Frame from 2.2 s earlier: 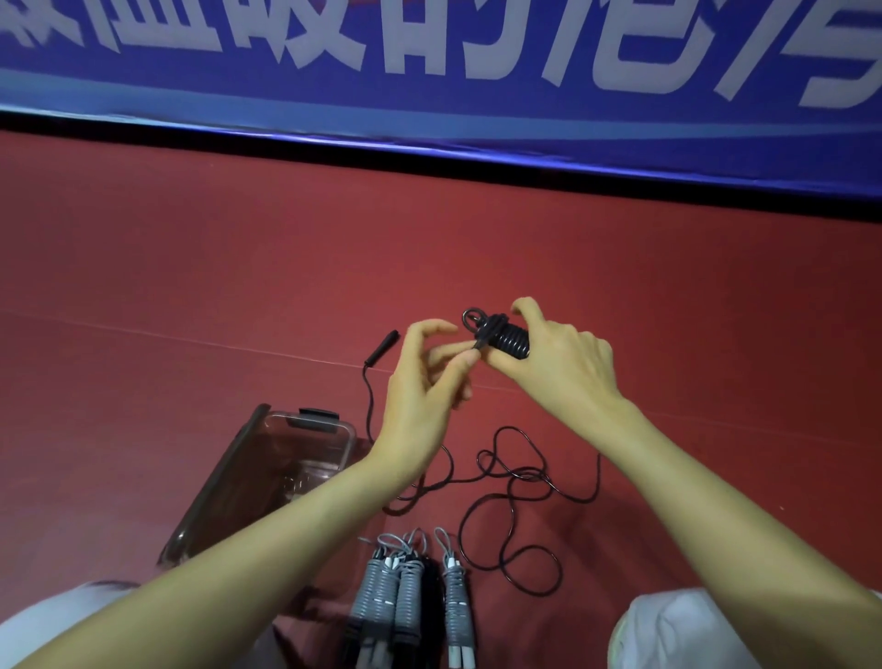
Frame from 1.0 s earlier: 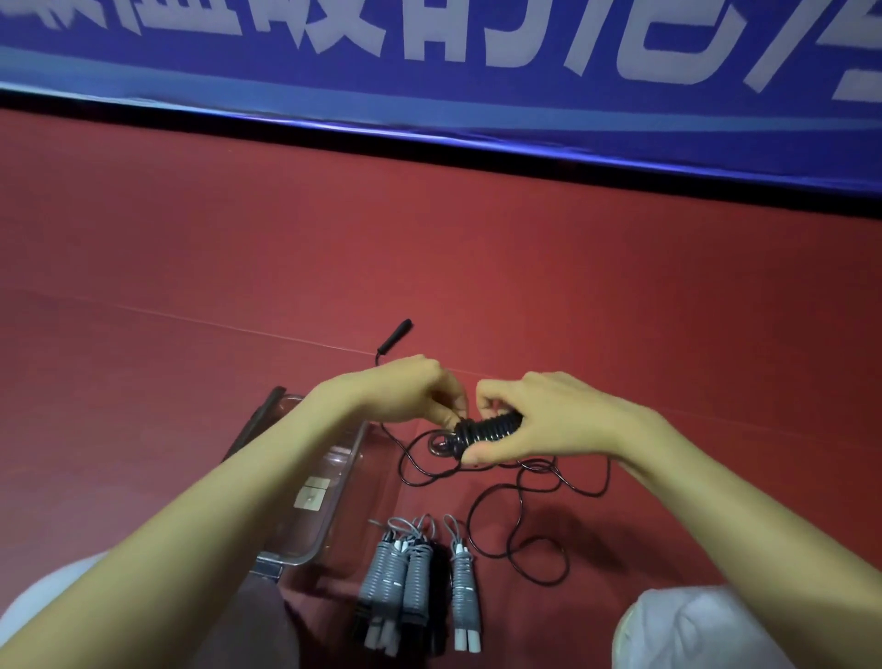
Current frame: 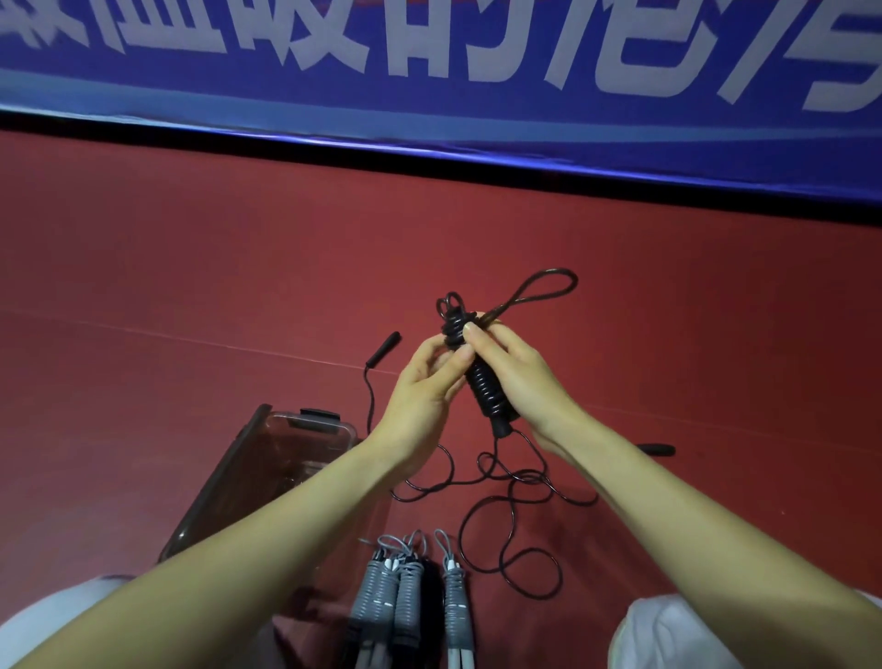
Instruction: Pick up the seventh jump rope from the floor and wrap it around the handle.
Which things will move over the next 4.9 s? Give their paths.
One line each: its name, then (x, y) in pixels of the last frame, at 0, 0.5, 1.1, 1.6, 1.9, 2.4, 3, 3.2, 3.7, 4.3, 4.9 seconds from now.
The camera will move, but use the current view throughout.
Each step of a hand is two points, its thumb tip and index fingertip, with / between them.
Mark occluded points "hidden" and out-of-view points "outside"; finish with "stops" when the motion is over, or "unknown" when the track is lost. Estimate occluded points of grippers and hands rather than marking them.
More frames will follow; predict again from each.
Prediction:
black jump rope: (478, 368) (464, 369) (436, 384) (443, 391) (444, 387) (442, 389) (427, 394) (435, 398) (433, 412) (438, 422) (443, 407)
left hand: (473, 349)/(477, 335) (470, 347)/(461, 340) (469, 355)/(451, 334) (460, 352)/(461, 347) (458, 346)/(456, 330) (456, 348)/(471, 348) (462, 346)/(464, 340) (467, 351)/(476, 338) (469, 371)/(474, 362) (476, 380)/(477, 378) (471, 368)/(475, 354)
right hand: (466, 325)/(452, 323) (503, 303)/(500, 310) (477, 339)/(455, 335) (485, 327)/(484, 318) (490, 333)/(490, 329) (492, 348)/(497, 338) (485, 344)/(465, 337) (482, 344)/(475, 338) (474, 359)/(491, 354) (498, 367)/(493, 365) (486, 357)/(486, 358)

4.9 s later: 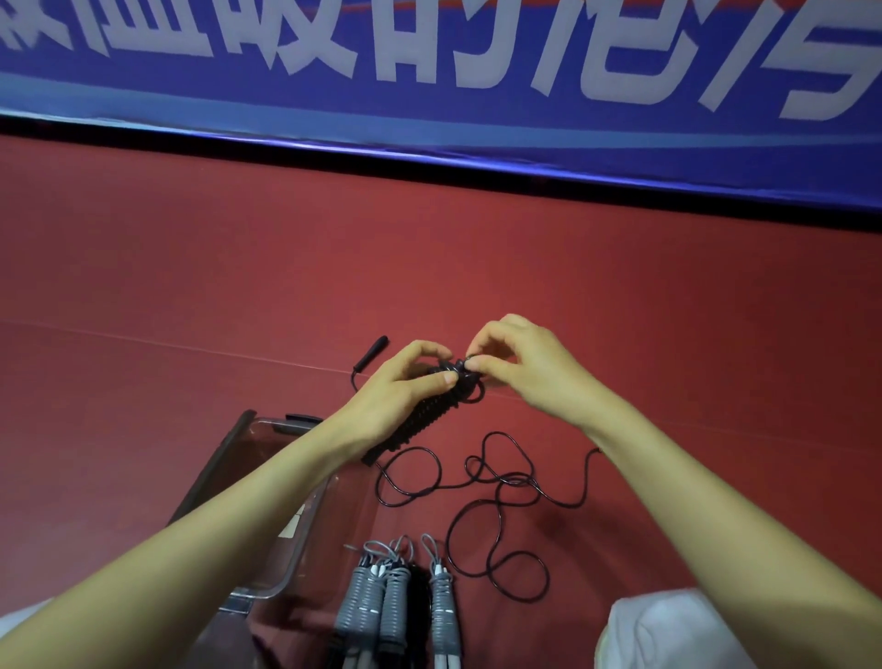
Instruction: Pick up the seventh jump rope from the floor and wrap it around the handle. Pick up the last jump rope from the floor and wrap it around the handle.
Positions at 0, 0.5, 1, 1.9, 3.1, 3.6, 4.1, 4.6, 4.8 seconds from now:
black jump rope: (425, 411) (435, 437) (446, 457) (446, 494) (429, 606) (431, 613) stops
black jump rope: (498, 481) (498, 481) (498, 481) (498, 481) (498, 481) (498, 481) (451, 455) (466, 465) (482, 472)
left hand: (453, 372)/(457, 358) (461, 402)/(475, 394) (468, 417)/(471, 408) (435, 497)/(425, 472) (399, 627)/(390, 587) (393, 562)/(388, 548) (375, 465)/(381, 456) (446, 488)/(442, 479) (455, 487)/(464, 471)
right hand: (467, 361)/(467, 362) (501, 324)/(495, 328) (493, 337)/(490, 338) (444, 504)/(448, 455) (428, 632)/(436, 567) (439, 571)/(448, 551) (418, 472)/(412, 450) (455, 458)/(451, 452) (485, 457)/(483, 452)

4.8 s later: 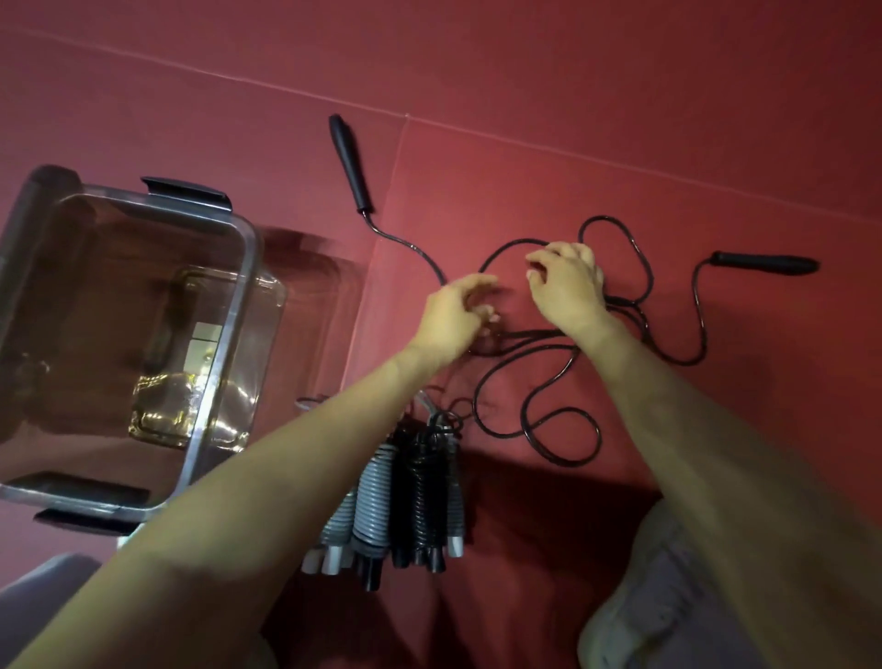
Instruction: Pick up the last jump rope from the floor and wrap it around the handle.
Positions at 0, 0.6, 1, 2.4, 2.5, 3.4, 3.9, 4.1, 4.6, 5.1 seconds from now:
black jump rope: (544, 335) (562, 316) (551, 322) (582, 324) (586, 326) hidden hidden hidden hidden hidden
left hand: (476, 318)/(493, 291) (372, 227)/(373, 216) (464, 250)/(454, 250) (540, 328)/(546, 328) (545, 324)/(552, 321) unknown
right hand: (530, 268)/(525, 257) (462, 314)/(466, 303) (523, 233)/(518, 224) (661, 318)/(664, 306) (661, 306)/(657, 290) unknown

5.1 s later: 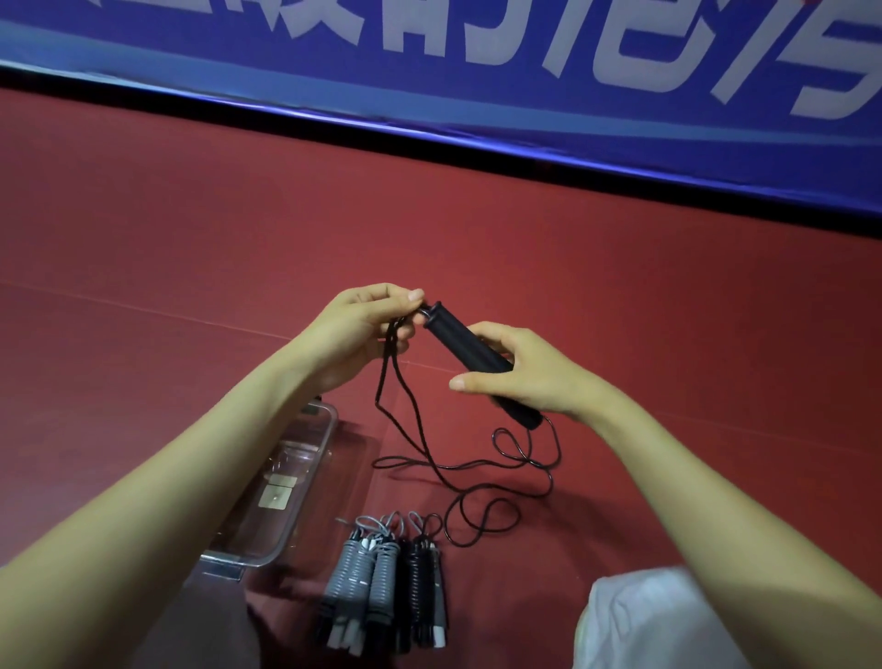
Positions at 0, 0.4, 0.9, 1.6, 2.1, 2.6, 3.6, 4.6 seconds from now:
black jump rope: (473, 359) (481, 336) (546, 294) (491, 311) (471, 331) (478, 331) (462, 329) (532, 262)
left hand: (424, 296)/(422, 308) (424, 280)/(430, 296) (500, 331)/(522, 360) (451, 288)/(449, 290) (415, 284)/(416, 289) (471, 304)/(452, 297) (462, 301)/(470, 308) (481, 342)/(462, 379)
right hand: (447, 381)/(447, 348) (461, 348)/(467, 337) (536, 241)/(519, 267) (466, 327)/(468, 322) (447, 358)/(457, 339) (447, 350)/(443, 328) (431, 344)/(432, 324) (506, 272)/(502, 296)

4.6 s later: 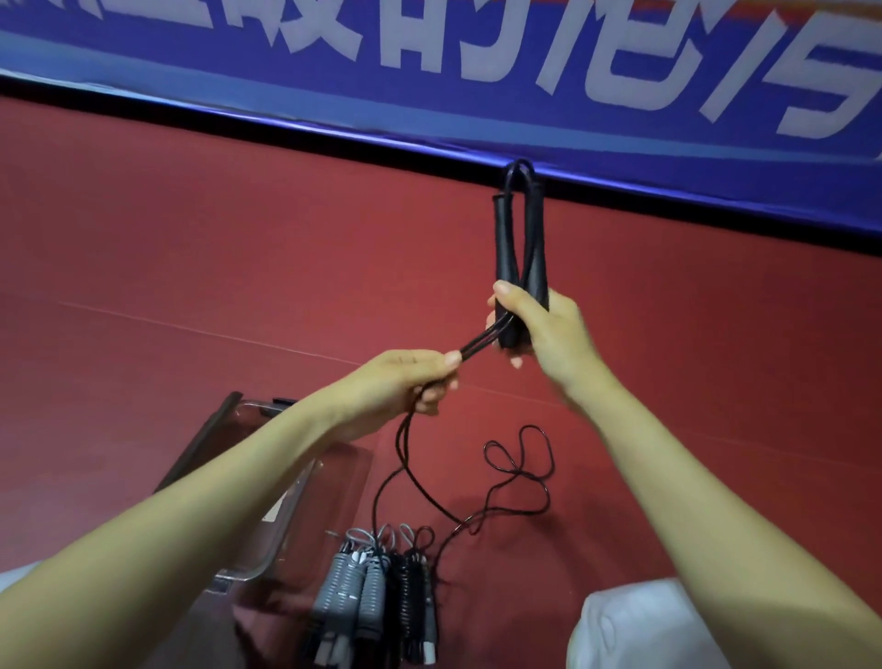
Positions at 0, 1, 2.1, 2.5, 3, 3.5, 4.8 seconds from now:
black jump rope: (520, 276) (417, 444) (462, 320) (464, 305) (447, 323) (455, 300) (477, 321)
left hand: (469, 354)/(451, 392) (419, 393)/(403, 393) (483, 357)/(484, 394) (472, 361)/(474, 369) (465, 377)/(447, 364) (457, 352)/(442, 353) (453, 345)/(467, 387)
right hand: (495, 286)/(491, 309) (432, 488)/(442, 448) (481, 353)/(488, 302) (482, 344)/(484, 310) (448, 374)/(448, 350) (449, 316)/(443, 341) (489, 346)/(512, 304)

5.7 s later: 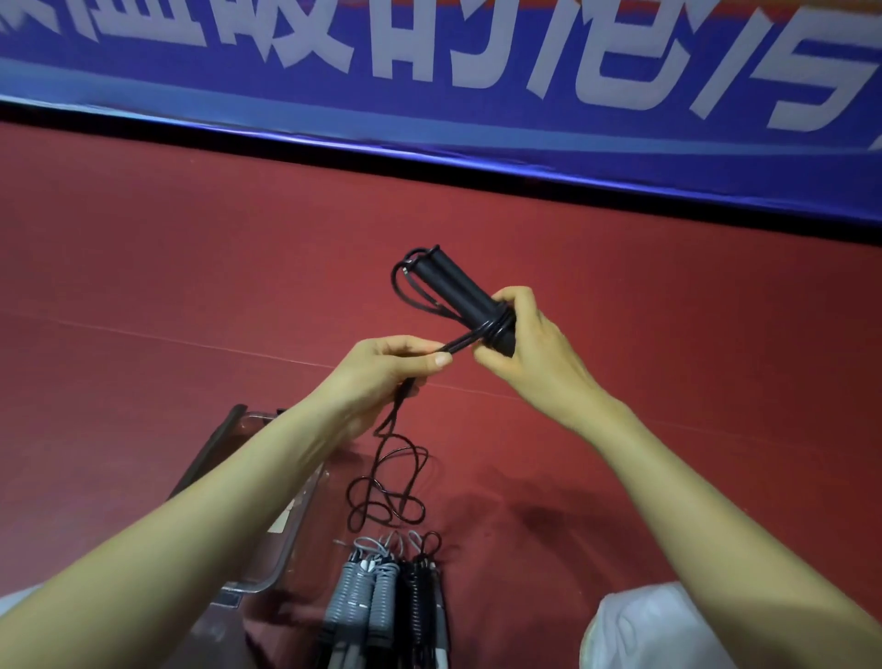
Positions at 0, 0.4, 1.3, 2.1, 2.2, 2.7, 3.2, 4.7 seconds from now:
black jump rope: (471, 306) (453, 318) (460, 319) (482, 301) (472, 307) (426, 468) (465, 325) (486, 293)
left hand: (451, 366)/(448, 359) (457, 369)/(454, 356) (455, 354)/(465, 369) (439, 342)/(442, 364) (441, 358)/(442, 367) (435, 439)/(434, 424) (452, 338)/(469, 376) (458, 361)/(464, 365)
right hand: (473, 344)/(490, 305) (446, 346)/(461, 346) (449, 365)/(468, 326) (504, 291)/(473, 317) (495, 291)/(452, 319) (425, 483)/(451, 471) (469, 358)/(489, 316) (494, 279)/(485, 314)

